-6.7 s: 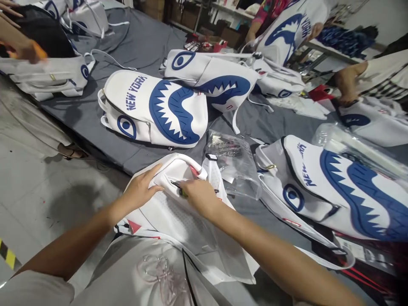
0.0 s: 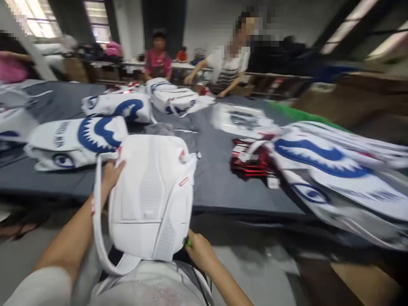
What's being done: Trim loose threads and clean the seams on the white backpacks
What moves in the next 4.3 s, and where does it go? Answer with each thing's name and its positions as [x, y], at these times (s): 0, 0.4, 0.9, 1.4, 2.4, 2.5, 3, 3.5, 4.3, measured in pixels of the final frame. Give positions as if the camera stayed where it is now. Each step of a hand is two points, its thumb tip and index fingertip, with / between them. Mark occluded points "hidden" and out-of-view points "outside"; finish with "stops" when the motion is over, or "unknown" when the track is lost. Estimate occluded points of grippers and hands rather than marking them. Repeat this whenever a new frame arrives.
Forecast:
white shark-print backpack: [152, 196] [152, 198] [145, 192] [146, 190] [155, 200] [156, 203] [153, 195] [141, 191] [140, 191]
green corded thread-burning pen: [189, 242] [175, 199] [150, 204] [159, 206] [202, 202] [201, 205] [200, 196] [185, 185] [184, 186]
left hand: [132, 160]/[129, 156] [121, 170]/[117, 168] [114, 170]/[113, 162] [55, 194]/[44, 205] [166, 176]/[153, 175] [162, 177]/[149, 177] [163, 188]/[156, 181] [165, 193]/[160, 188] [164, 190]/[162, 187]
right hand: [190, 247]/[182, 235] [167, 195]/[165, 185] [150, 206]/[143, 194] [159, 209]/[152, 197] [201, 201]/[198, 194] [197, 204]/[193, 196] [191, 195]/[192, 185] [173, 182]/[176, 184] [172, 182]/[174, 184]

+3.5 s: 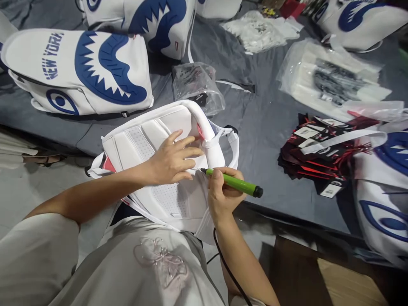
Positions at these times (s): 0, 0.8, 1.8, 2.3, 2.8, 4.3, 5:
white shark-print backpack: [163, 166] [161, 165] [170, 181] [188, 223] [185, 211] [187, 188] [189, 184]
green corded thread-burning pen: [233, 182] [230, 180] [223, 183] [216, 203] [210, 212] [213, 177] [210, 174]
left hand: [195, 178]/[189, 168] [194, 173]/[191, 168] [177, 161]/[171, 154] [184, 180]/[185, 177] [189, 153]/[219, 128] [199, 152]/[219, 134] [203, 149]/[218, 133]
right hand: [215, 171]/[216, 172] [211, 168]/[212, 171] [207, 175]/[209, 165] [205, 191]/[197, 185] [194, 202]/[189, 194] [207, 175]/[198, 168] [202, 170]/[196, 164]

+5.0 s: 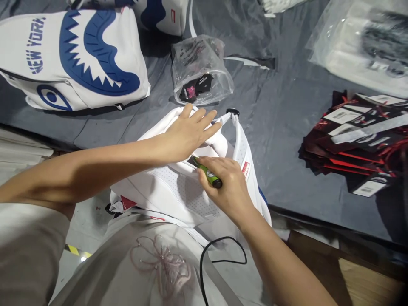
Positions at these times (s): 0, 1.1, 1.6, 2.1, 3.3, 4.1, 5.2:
white shark-print backpack: [185, 183] [187, 174] [186, 176] [188, 203] [202, 193] [208, 191] [204, 192]
green corded thread-burning pen: [207, 173] [198, 169] [200, 171] [199, 175] [189, 168] [186, 172] [185, 166]
left hand: [201, 143]/[219, 124] [199, 135]/[215, 124] [194, 139]/[215, 123] [174, 157]/[209, 119] [172, 147]/[201, 103] [164, 141]/[201, 107] [163, 140]/[197, 109]
right hand: [197, 168]/[192, 161] [189, 166]/[188, 159] [187, 168]/[187, 161] [191, 173]/[186, 164] [181, 166]/[177, 156] [179, 171]/[173, 162] [178, 163]/[173, 153]

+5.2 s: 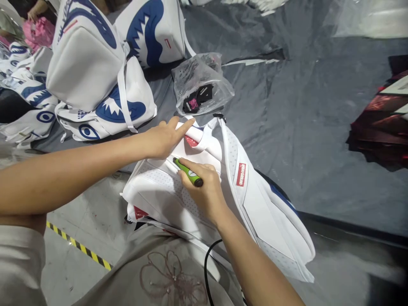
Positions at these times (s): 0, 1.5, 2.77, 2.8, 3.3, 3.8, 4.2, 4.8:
white shark-print backpack: [214, 200] [213, 199] [194, 191] [193, 190] [195, 198] [177, 192] [187, 199] [178, 208]
green corded thread-burning pen: [188, 173] [182, 171] [226, 122] [226, 122] [233, 128] [242, 135] [298, 138] [225, 237]
small black and pink tag: hidden hidden hidden hidden hidden hidden [271, 133] [178, 200]
clear plastic bag of tags: [201, 85] [201, 85] [201, 85] [198, 88] [227, 104] [230, 105] [226, 112] [226, 112]
left hand: [167, 151]/[194, 119] [167, 149]/[191, 122] [158, 152]/[191, 126] [158, 152]/[191, 126] [160, 148]/[190, 125] [149, 154]/[169, 134] [151, 155]/[172, 131] [167, 195]/[171, 197]
right hand: [180, 171]/[174, 162] [175, 167]/[171, 159] [223, 107]/[215, 103] [220, 108]/[213, 104] [254, 136]/[250, 135] [238, 134]/[244, 130] [282, 137]/[276, 142] [203, 200]/[187, 207]

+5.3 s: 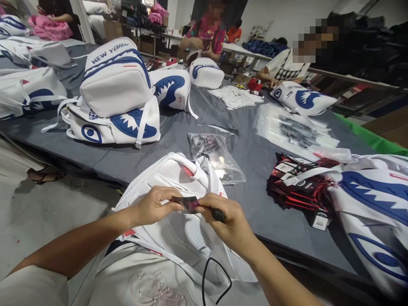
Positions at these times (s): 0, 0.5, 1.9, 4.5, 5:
white shark-print backpack: [182, 217] [182, 217] [169, 193] outside hidden
green corded thread-burning pen: [217, 214] [212, 210] [173, 174] hidden hidden
small black and pink tag: [188, 204] [190, 195] hidden hidden hidden
left hand: [186, 207]/[187, 208] [177, 199]/[177, 189] [166, 192]/[159, 165] unknown
right hand: [198, 205]/[195, 210] [202, 199]/[198, 200] [166, 175]/[169, 182] outside unknown

